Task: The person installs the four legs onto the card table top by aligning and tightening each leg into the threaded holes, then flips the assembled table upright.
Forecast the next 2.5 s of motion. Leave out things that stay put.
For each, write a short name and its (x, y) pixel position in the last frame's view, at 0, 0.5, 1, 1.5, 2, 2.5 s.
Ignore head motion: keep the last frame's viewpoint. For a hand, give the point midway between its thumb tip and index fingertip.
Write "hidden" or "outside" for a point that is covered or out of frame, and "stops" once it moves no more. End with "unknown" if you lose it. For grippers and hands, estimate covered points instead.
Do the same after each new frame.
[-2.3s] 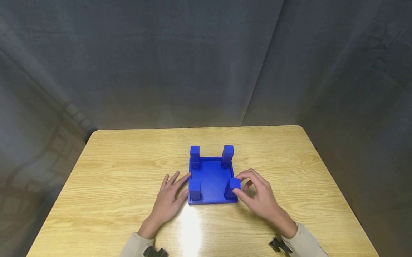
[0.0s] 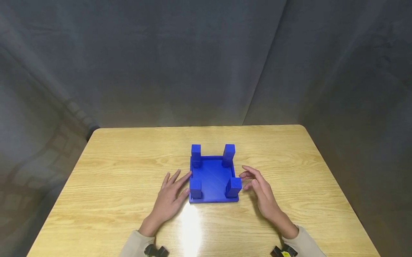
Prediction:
blue square table leg: (234, 188) (234, 188) (234, 188) (234, 188) (233, 184) (236, 173)
left hand: (191, 182) (187, 185) (190, 192) (195, 191) (194, 192) (194, 187)
right hand: (250, 175) (246, 186) (238, 189) (235, 189) (236, 188) (240, 189)

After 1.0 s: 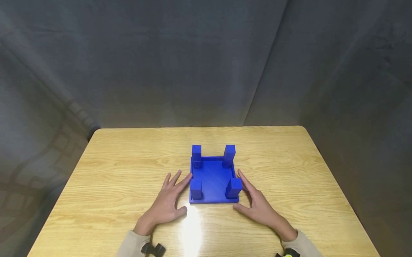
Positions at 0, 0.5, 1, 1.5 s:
blue square table leg: (234, 188) (234, 188) (234, 184) (237, 174)

